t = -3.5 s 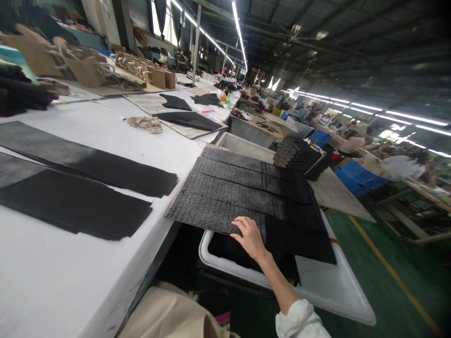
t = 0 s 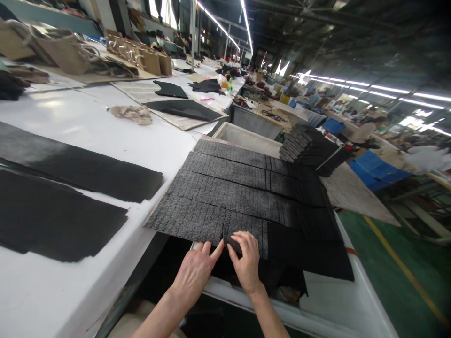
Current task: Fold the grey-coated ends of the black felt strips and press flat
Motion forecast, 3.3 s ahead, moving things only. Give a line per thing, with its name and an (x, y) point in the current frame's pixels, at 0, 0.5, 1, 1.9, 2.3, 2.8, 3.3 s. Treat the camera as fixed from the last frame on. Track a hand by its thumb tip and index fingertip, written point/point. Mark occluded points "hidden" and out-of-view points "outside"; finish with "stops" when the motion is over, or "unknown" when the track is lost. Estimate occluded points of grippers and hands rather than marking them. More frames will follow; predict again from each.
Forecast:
bunch of grey-ended black felt strips: (283, 247) (283, 247) (285, 248) (280, 243) (284, 246) (293, 246) (300, 246)
left hand: (206, 257)/(223, 239) (207, 256)/(222, 241) (198, 250)/(207, 237) (154, 230)/(145, 221) (184, 245)/(188, 233) (227, 271)/(229, 247) (226, 269)/(233, 250)
right hand: (232, 246)/(232, 239) (235, 246)/(232, 237) (237, 243)/(235, 233) (235, 241)/(235, 232) (247, 244)/(242, 228) (270, 236)/(265, 227) (295, 243)/(287, 229)

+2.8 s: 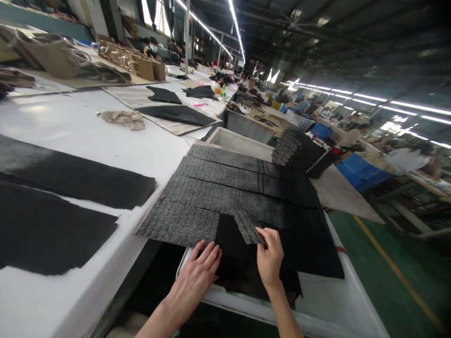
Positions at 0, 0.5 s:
bunch of grey-ended black felt strips: (285, 247) (298, 251)
right hand: (262, 238)/(257, 230) (285, 243)/(277, 231)

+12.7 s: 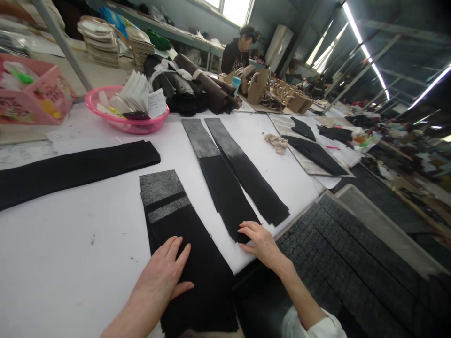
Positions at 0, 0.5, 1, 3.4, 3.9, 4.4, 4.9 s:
black felt strip with grey end: (221, 184) (222, 184) (224, 180) (227, 242) (208, 257) (201, 257) (197, 251)
left hand: (187, 280)/(188, 246) (188, 280)/(188, 246) (195, 263)/(201, 237) (218, 236)/(221, 220) (186, 269)/(191, 256) (165, 239)/(162, 253) (159, 232)/(159, 248)
right hand: (244, 244)/(239, 234) (247, 235)/(238, 232) (260, 215)/(258, 216) (255, 234)/(248, 228) (201, 224)/(195, 223) (190, 217)/(200, 223) (189, 212)/(198, 219)

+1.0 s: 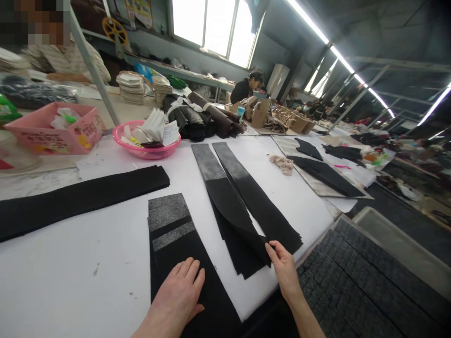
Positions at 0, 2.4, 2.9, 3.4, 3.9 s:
black felt strip with grey end: (230, 205) (233, 279) (211, 296) (204, 296) (200, 288)
left hand: (197, 304)/(205, 270) (223, 273)/(226, 253) (187, 315)/(192, 295) (166, 273)/(162, 290) (162, 264)/(159, 283)
right hand: (268, 246)/(266, 247) (263, 272)/(255, 261) (205, 257)/(199, 254) (194, 247)/(204, 254) (193, 240)/(202, 249)

